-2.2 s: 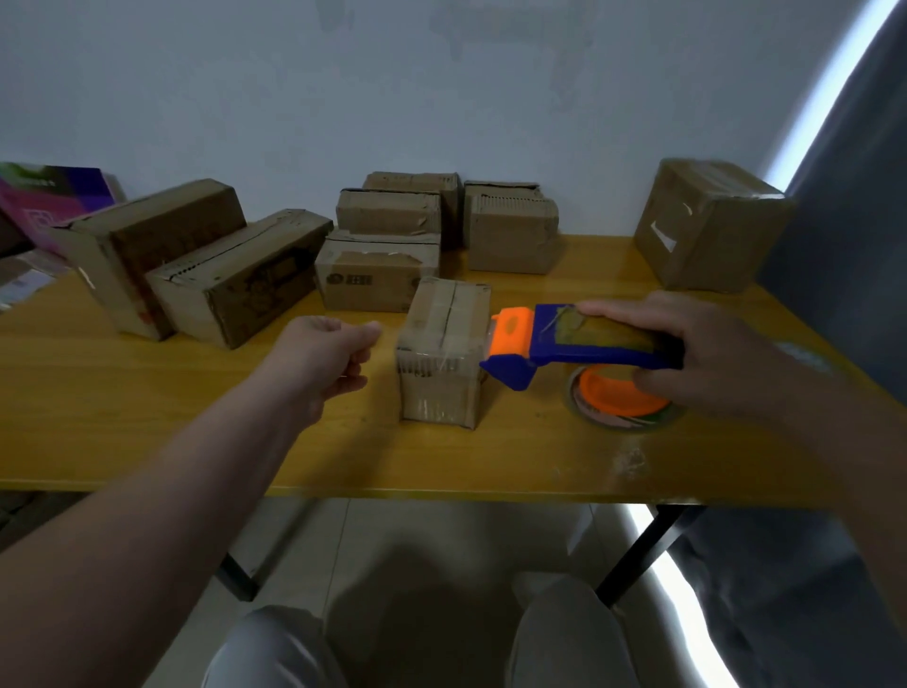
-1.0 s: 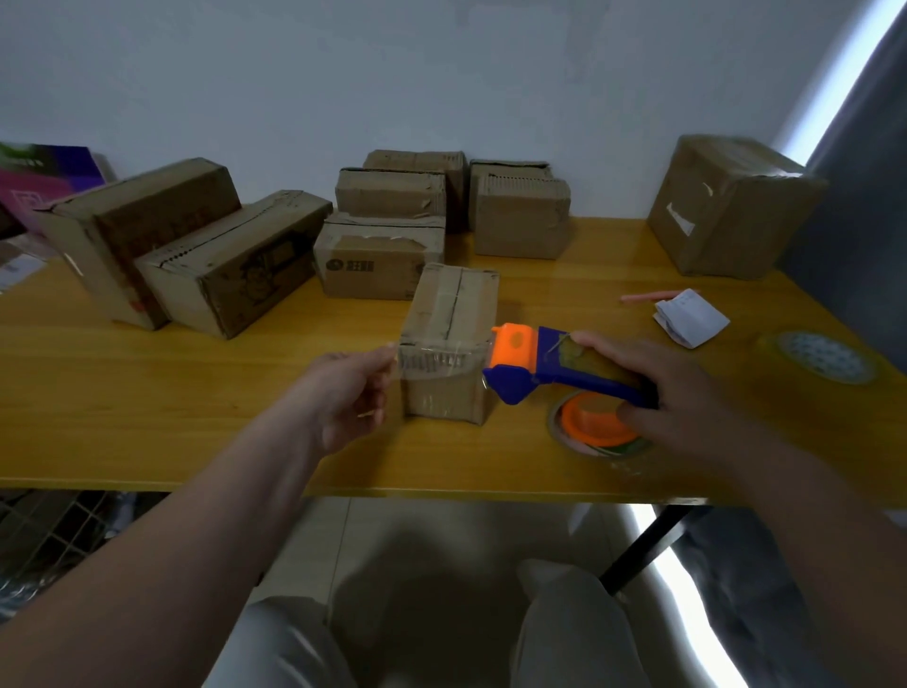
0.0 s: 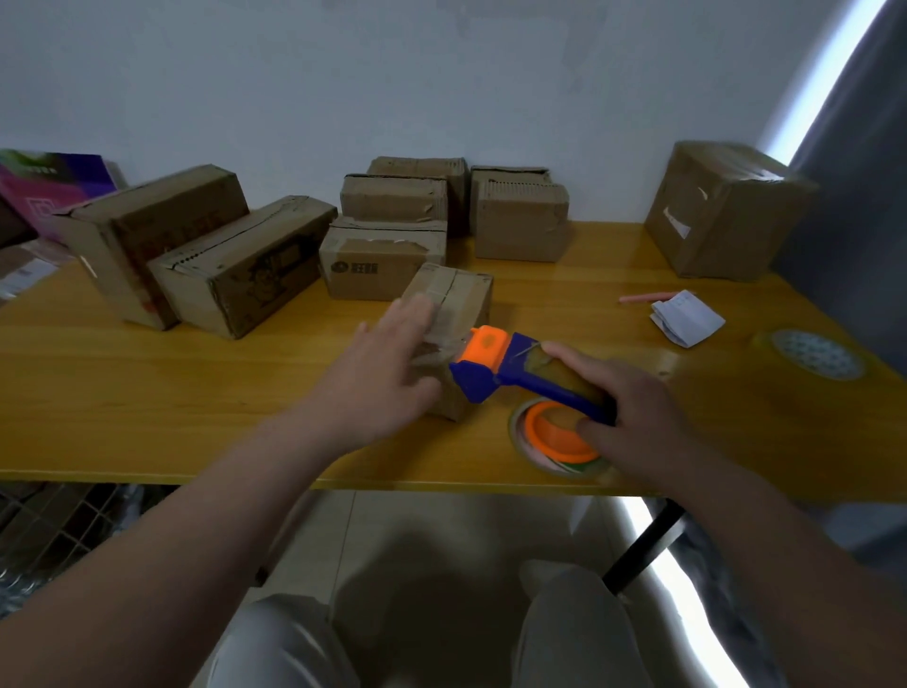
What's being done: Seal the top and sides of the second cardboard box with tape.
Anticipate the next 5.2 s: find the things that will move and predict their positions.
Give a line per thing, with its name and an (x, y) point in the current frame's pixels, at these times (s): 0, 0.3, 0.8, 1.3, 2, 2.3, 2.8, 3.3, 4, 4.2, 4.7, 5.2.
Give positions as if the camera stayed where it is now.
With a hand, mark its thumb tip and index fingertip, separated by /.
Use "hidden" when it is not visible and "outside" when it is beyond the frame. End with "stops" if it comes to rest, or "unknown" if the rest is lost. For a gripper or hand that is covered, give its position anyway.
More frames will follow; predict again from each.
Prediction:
blue and orange tape dispenser: (540, 389) (546, 381) (597, 355) (574, 373) (577, 365) (582, 361) (582, 406) stops
small cardboard box: (445, 333) (444, 331) (447, 336) (447, 336) (445, 340) (446, 340) (425, 337) (435, 368) (434, 377) (435, 378) stops
left hand: (437, 373)/(434, 284) (447, 410)/(473, 309) (451, 410)/(477, 314) (450, 409)/(478, 315) (432, 377)/(479, 309) (424, 359)/(468, 307) (440, 253)/(464, 254) (458, 266)/(479, 253) (489, 326)/(479, 295) (502, 356)/(473, 302) (430, 378)/(471, 319) (446, 358)/(470, 327)
right hand: (566, 418)/(542, 341) (566, 410)/(539, 332) (618, 393)/(580, 322) (588, 394)/(538, 326) (573, 364)/(557, 313) (586, 375)/(578, 322) (471, 387)/(497, 245) (438, 397)/(489, 270) (487, 317)/(485, 355) (523, 306)/(511, 301) (494, 325)/(495, 315) (483, 304)/(497, 326)

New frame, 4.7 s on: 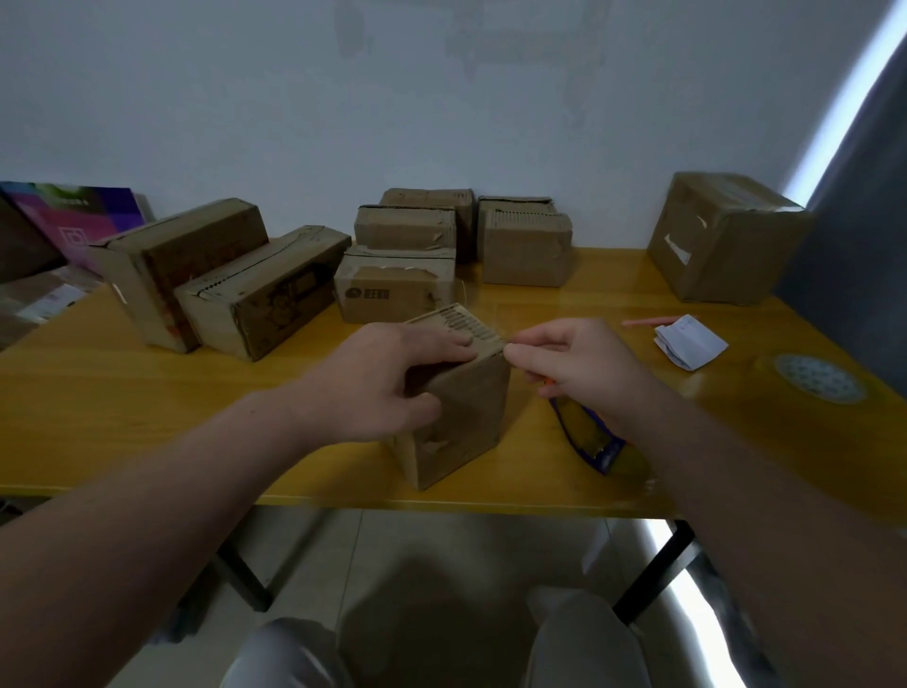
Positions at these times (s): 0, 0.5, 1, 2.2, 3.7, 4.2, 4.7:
small cardboard box: (451, 401) (450, 401) (446, 396) (452, 400) (448, 413) (450, 391) (445, 384)
left hand: (441, 401)/(480, 344) (457, 381)/(479, 352) (454, 330)/(462, 327) (460, 328)/(478, 302) (464, 364)/(453, 338) (445, 378)/(422, 284) (394, 382)/(397, 344)
right hand: (502, 350)/(502, 340) (491, 330)/(504, 351) (479, 294)/(498, 309) (500, 268)/(490, 281) (473, 445)/(447, 312) (510, 367)/(503, 301) (504, 353)/(494, 329)

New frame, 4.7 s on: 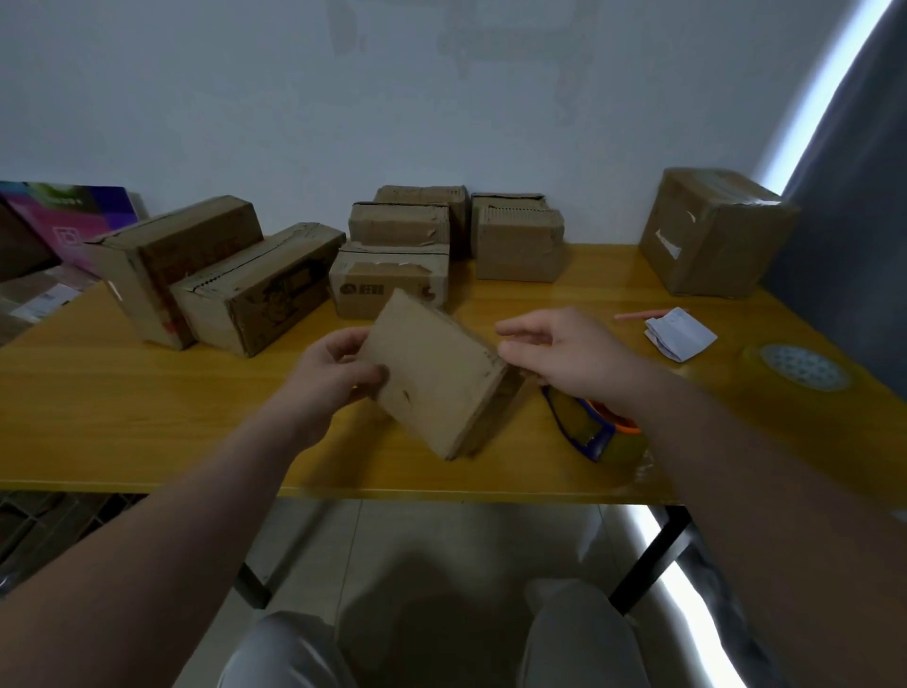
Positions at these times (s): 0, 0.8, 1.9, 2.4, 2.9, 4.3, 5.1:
blue and orange tape dispenser: (590, 421) (577, 402) (571, 304) (553, 319) (599, 342) (580, 394) (516, 399)
small cardboard box: (438, 373) (465, 382) (465, 382) (465, 382) (465, 382) (465, 382) (433, 361)
left hand: (388, 374)/(391, 337) (470, 377)/(445, 326) (433, 265)/(453, 301) (446, 316)/(453, 320) (395, 323)/(392, 335) (402, 384)/(400, 400) (442, 417)/(442, 328)
right hand: (495, 344)/(486, 321) (561, 400)/(573, 381) (575, 341)/(583, 261) (566, 356)/(561, 272) (621, 378)/(592, 297) (600, 436)/(574, 365) (532, 444)/(519, 370)

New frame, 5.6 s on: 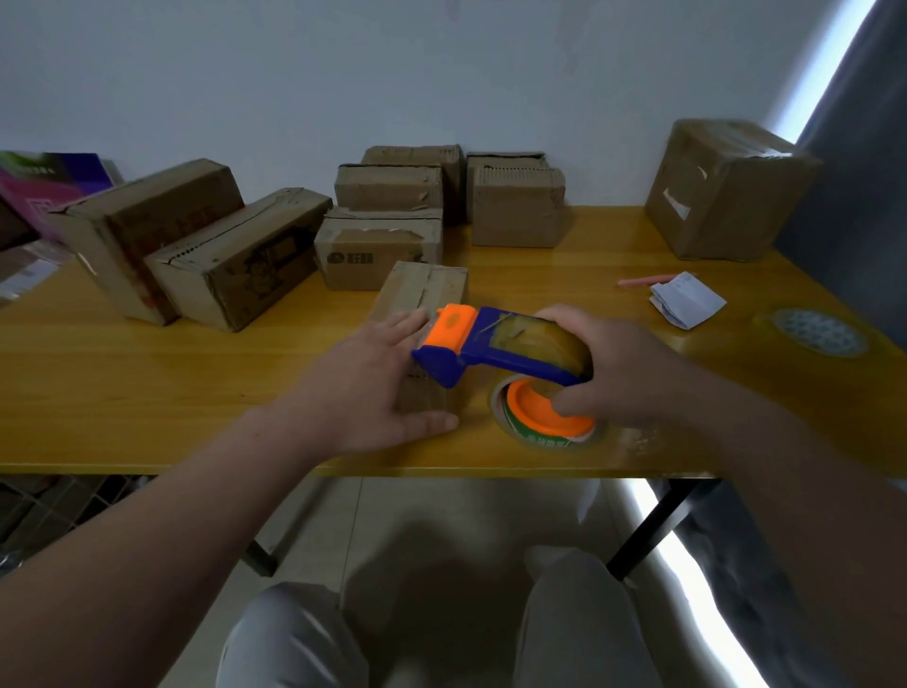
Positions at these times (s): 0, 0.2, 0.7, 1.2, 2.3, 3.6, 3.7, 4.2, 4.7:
blue and orange tape dispenser: (514, 362) (528, 346) (613, 352) (557, 362) (589, 349) (613, 351) stops
small cardboard box: (419, 329) (421, 329) (429, 335) (430, 334) (420, 333) (429, 385) stops
left hand: (466, 416)/(458, 314) (468, 422)/(464, 320) (467, 426)/(456, 308) (456, 420)/(470, 310) (411, 334)/(431, 309) (468, 330)/(468, 321) (467, 337)/(465, 322) (460, 356)/(455, 341) (456, 313)/(457, 328)
right hand: (536, 403)/(514, 325) (557, 380)/(528, 292) (636, 386)/(602, 301) (565, 377)/(517, 316) (590, 371)/(592, 303) (482, 334)/(485, 330) (478, 333)/(480, 325) (466, 317)/(484, 330) (489, 279)/(515, 335)

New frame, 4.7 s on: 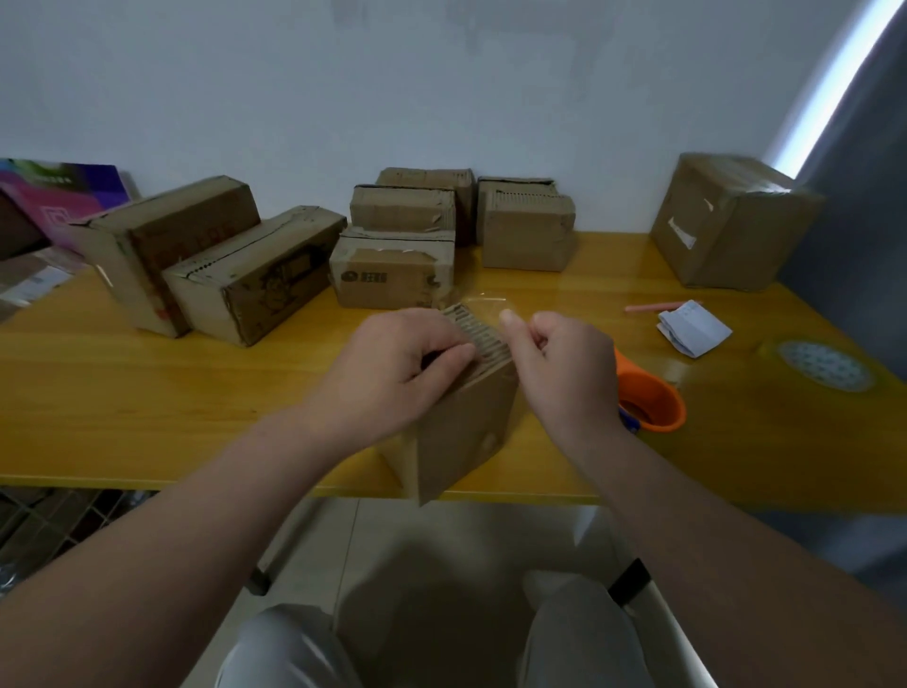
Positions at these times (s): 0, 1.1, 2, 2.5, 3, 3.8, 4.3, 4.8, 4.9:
small cardboard box: (452, 409) (450, 408) (445, 412) (443, 420) (438, 400) (410, 307) (509, 230) (643, 209) (632, 206)
left hand: (480, 341)/(479, 355) (470, 347)/(474, 301) (456, 336)/(439, 356) (462, 334)/(455, 353) (473, 344)/(437, 313) (338, 310)/(353, 239) (419, 225)/(421, 189) (521, 205)/(528, 180) (523, 207)/(532, 185)
right hand: (509, 307)/(533, 363) (500, 286)/(502, 307) (466, 436)/(450, 295) (470, 444)/(439, 327) (508, 389)/(486, 299) (450, 317)/(459, 222) (508, 235)/(542, 166) (638, 218)/(669, 169) (633, 215)/(653, 165)

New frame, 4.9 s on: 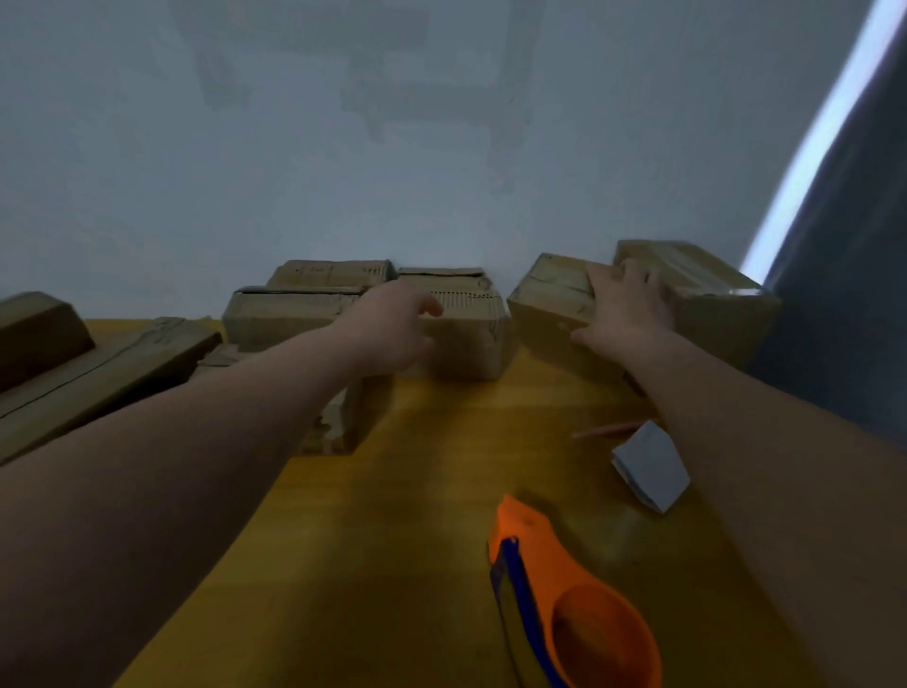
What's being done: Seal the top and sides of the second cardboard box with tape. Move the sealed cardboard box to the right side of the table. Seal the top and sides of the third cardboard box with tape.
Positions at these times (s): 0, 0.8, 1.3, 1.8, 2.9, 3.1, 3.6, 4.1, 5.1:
blue and orange tape dispenser: (567, 607) (567, 607) (567, 607) (567, 607) (547, 562) (554, 507) (354, 548) (358, 573) (377, 619)
small cardboard box: (570, 316) (545, 312) (544, 298) (547, 313) stops
cardboard box with torn corrugated top: (456, 333) (451, 331) (449, 333) (419, 406) outside outside outside outside outside
left hand: (431, 331)/(443, 300) (436, 339)/(443, 288) (438, 340)/(441, 297) (403, 408)/(399, 345) outside/(334, 603) outside/(336, 602) outside/(316, 556) outside/(293, 556) (175, 608)/(161, 629)
right hand: (571, 328)/(589, 268) (513, 314)/(509, 299) (526, 325)/(524, 277) (491, 339)/(493, 319) (584, 551)/(552, 534) (515, 544)/(602, 484) (372, 621)/(378, 458) (380, 648)/(368, 491) (410, 675)/(328, 544)

